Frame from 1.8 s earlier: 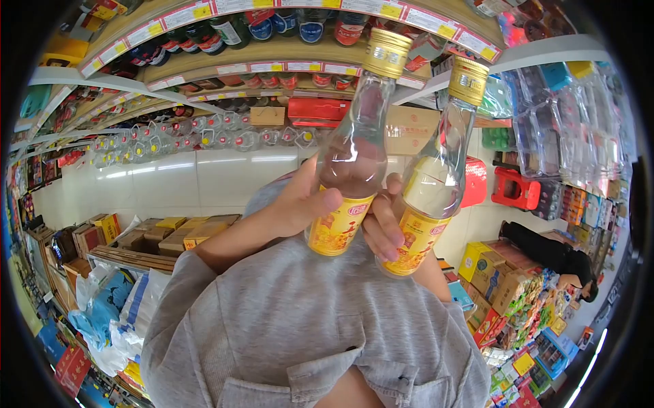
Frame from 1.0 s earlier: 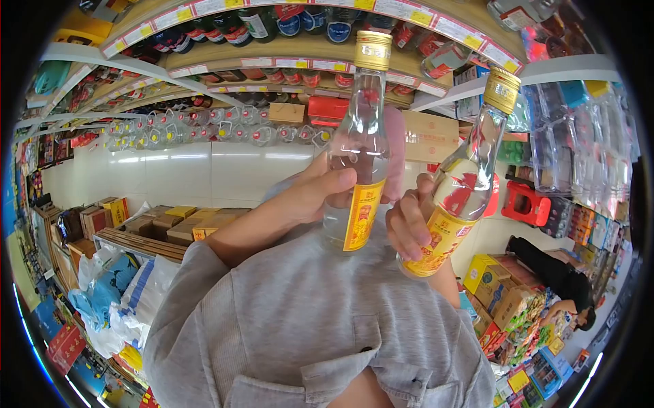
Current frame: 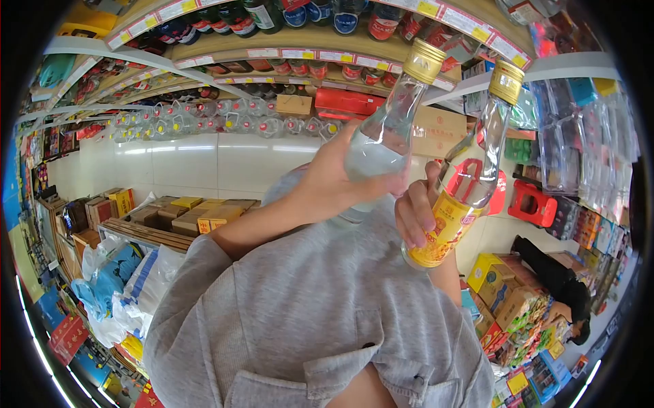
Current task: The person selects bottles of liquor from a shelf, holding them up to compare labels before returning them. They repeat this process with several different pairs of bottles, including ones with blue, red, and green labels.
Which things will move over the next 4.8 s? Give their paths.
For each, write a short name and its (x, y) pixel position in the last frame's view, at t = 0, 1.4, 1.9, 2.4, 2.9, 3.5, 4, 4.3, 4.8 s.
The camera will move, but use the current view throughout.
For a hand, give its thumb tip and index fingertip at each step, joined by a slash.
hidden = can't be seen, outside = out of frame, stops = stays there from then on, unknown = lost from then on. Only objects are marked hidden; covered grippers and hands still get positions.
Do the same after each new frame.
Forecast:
gold-capped liquor bottle with yellow label: (380, 148) (366, 154) (356, 159) (348, 156) (347, 154) (349, 159) (360, 164) (367, 163) (373, 158)
gold-capped liquor bottle with yellow label: (465, 181) (447, 159) (436, 158) (436, 151) (447, 153) (442, 160) (454, 171) (464, 173) (471, 171)
left hand: (393, 180)/(390, 133) (374, 191)/(378, 153) (336, 130)/(375, 141) (330, 124)/(368, 131) (353, 150)/(368, 137) (356, 155)/(366, 139) (366, 162)/(381, 149) (374, 160)/(388, 148) (381, 154)/(393, 145)
right hand: (491, 205)/(430, 165) (480, 183)/(407, 141) (481, 175)/(400, 127) (481, 154)/(402, 116) (488, 157)/(415, 110) (483, 169)/(413, 121) (484, 168)/(431, 120) (492, 167)/(438, 119) (496, 162)/(447, 117)

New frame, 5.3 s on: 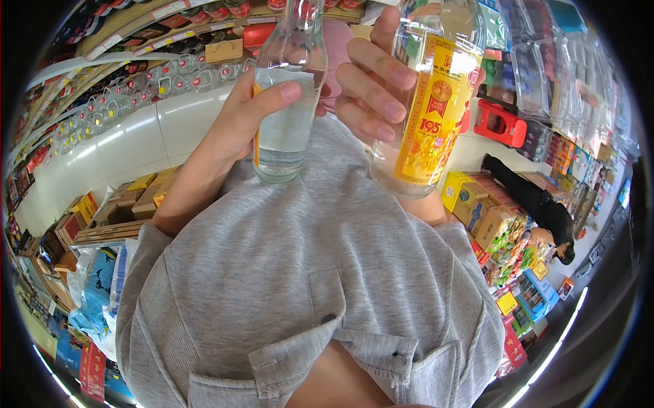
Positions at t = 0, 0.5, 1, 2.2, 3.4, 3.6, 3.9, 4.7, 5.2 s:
gold-capped liquor bottle with yellow label: (288, 90) (287, 94) (288, 96) (284, 97) (265, 87) (255, 85) (249, 82) (243, 66) (218, 57)
gold-capped liquor bottle with yellow label: (430, 86) (431, 99) (431, 106) (421, 111) hidden hidden hidden hidden hidden
left hand: (292, 83)/(315, 65) (293, 89)/(315, 66) (295, 92)/(314, 71) (288, 96)/(310, 76) (254, 117)/(268, 78) (241, 117)/(255, 77) (231, 114)/(247, 75) (229, 103)/(234, 64) (183, 106)/(206, 45)
right hand: (472, 77)/(382, 9) (477, 86)/(385, 15) (480, 90)/(383, 19) (484, 100)/(364, 22) unknown

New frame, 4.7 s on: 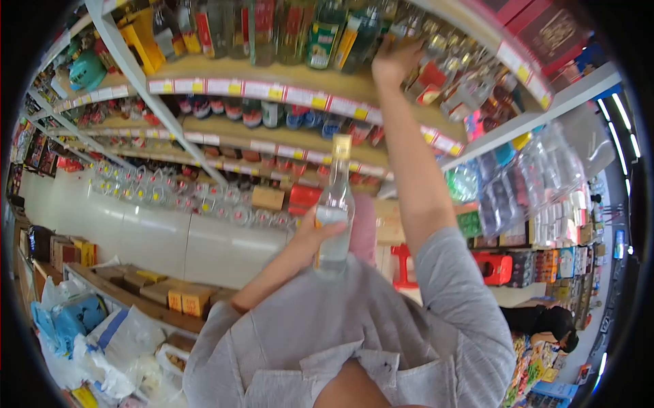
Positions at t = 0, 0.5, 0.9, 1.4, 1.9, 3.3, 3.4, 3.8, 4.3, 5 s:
gold-capped liquor bottle with yellow label: (334, 211) (329, 201) (354, 139) (416, 69) (414, 48) (393, 79) stops
left hand: (343, 225)/(342, 208) (338, 215)/(341, 194) (376, 167)/(351, 136) (434, 98)/(423, 57) (427, 76)/(399, 46) (325, 225)/(345, 223) (332, 226)/(351, 225) (371, 257)/(376, 260) (382, 259)/(381, 261) (341, 258)/(338, 256)
right hand: (388, 38)/(432, 38) (389, 45)/(426, 39) (367, 183)/(385, 139) (400, 95)/(421, 76) (395, 84)/(418, 72) (334, 236)/(326, 221) (344, 238)/(334, 226) (363, 246)/(358, 250) (359, 275)/(358, 277) (346, 247)/(345, 248)

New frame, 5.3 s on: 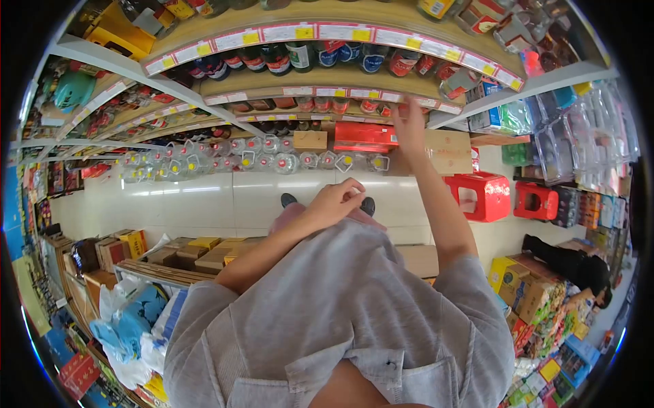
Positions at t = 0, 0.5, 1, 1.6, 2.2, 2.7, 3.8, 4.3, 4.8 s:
blue-capped liquor bottle with blue label: (374, 59) (374, 59) (380, 68) (345, 181) (335, 191) (329, 185) (325, 193) (330, 183) (334, 177)
red-capped liquor bottle with red label: (403, 62) (403, 62) (403, 62) (403, 62) (400, 61) (410, 75) (381, 210) (384, 181) (379, 177)
left hand: (362, 197)/(360, 192) (300, 192)/(301, 187) (334, 193)/(333, 184) (361, 213)/(346, 175) (358, 223)/(343, 188) (352, 221)/(337, 186) (323, 189)/(343, 193) (330, 171)/(347, 179) (327, 157)/(344, 163)
right hand: (393, 107)/(402, 100) (374, 37)/(386, 27) (379, 73)/(389, 64) (378, 173)/(371, 156) (396, 49)/(419, 36) (399, 80)/(423, 70) (400, 205)/(370, 202) (404, 173)/(374, 172) (399, 162)/(365, 164)

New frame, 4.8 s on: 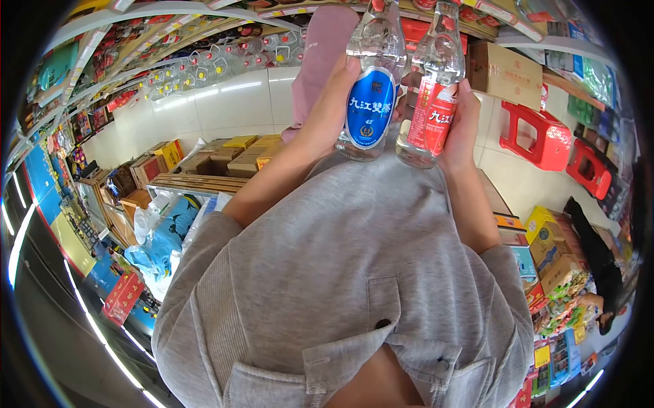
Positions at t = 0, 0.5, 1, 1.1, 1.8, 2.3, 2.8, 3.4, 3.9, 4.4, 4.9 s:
blue-capped liquor bottle with blue label: (372, 82) (377, 68) (392, 63) (394, 63) (387, 59) (381, 60) (391, 60) (404, 59) (409, 58) (407, 61) (404, 69)
red-capped liquor bottle with red label: (433, 90) (442, 81) (474, 87) (475, 85) (451, 79) (447, 81) (455, 81) (467, 89) (470, 91) (468, 95) (462, 99)
left hand: (353, 57)/(382, 66) (361, 42)/(400, 65) (383, 40)/(404, 51) (387, 41)/(401, 40) (374, 31)/(395, 44) (367, 33)/(389, 40) (380, 39)/(395, 35) (390, 28)/(417, 51) (398, 25)/(424, 50) (396, 29)/(423, 55) (394, 37)/(420, 63)
right hand: (465, 79)/(415, 71) (472, 77)/(428, 63) (504, 78)/(442, 62) (505, 81)/(447, 61) (478, 68)/(433, 62) (479, 74)/(433, 62) (485, 80)/(440, 66) (498, 85)/(449, 67) (500, 88)/(455, 69) (497, 91)/(451, 71) (491, 92)/(447, 76)

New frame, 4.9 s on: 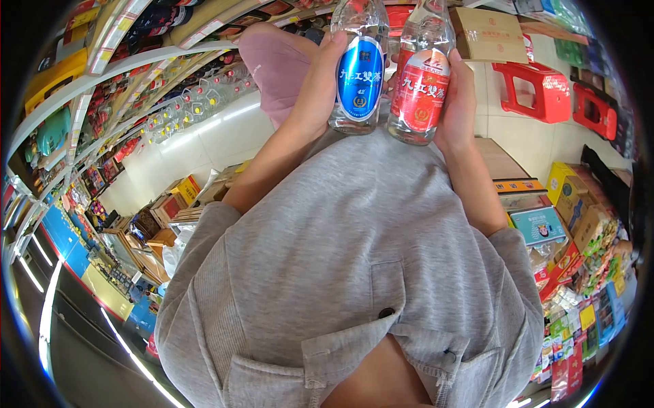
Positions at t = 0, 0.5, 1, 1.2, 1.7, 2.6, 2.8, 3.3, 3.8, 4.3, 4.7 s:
blue-capped liquor bottle with blue label: (360, 58) (350, 64) (345, 69) (344, 71) (347, 75) (359, 78) (362, 76) (358, 67) stops
red-capped liquor bottle with red label: (423, 69) (412, 71) (407, 75) (406, 77) (408, 82) (420, 88) (422, 86) (419, 82) (416, 78) stops
left hand: (335, 31)/(376, 47) (324, 38)/(366, 51) (319, 43)/(363, 59) (317, 46)/(361, 60) (321, 51)/(363, 66) (339, 53)/(379, 71) (342, 50)/(380, 70) (336, 40)/(376, 62) (336, 35)/(375, 56) (332, 37)/(373, 60) (337, 41)/(363, 54)
right hand: (456, 53)/(408, 51) (444, 52)/(399, 50) (438, 56)/(391, 57) (434, 58)/(391, 59) (439, 63)/(396, 64) (452, 70)/(403, 70) (455, 69)/(406, 68) unknown

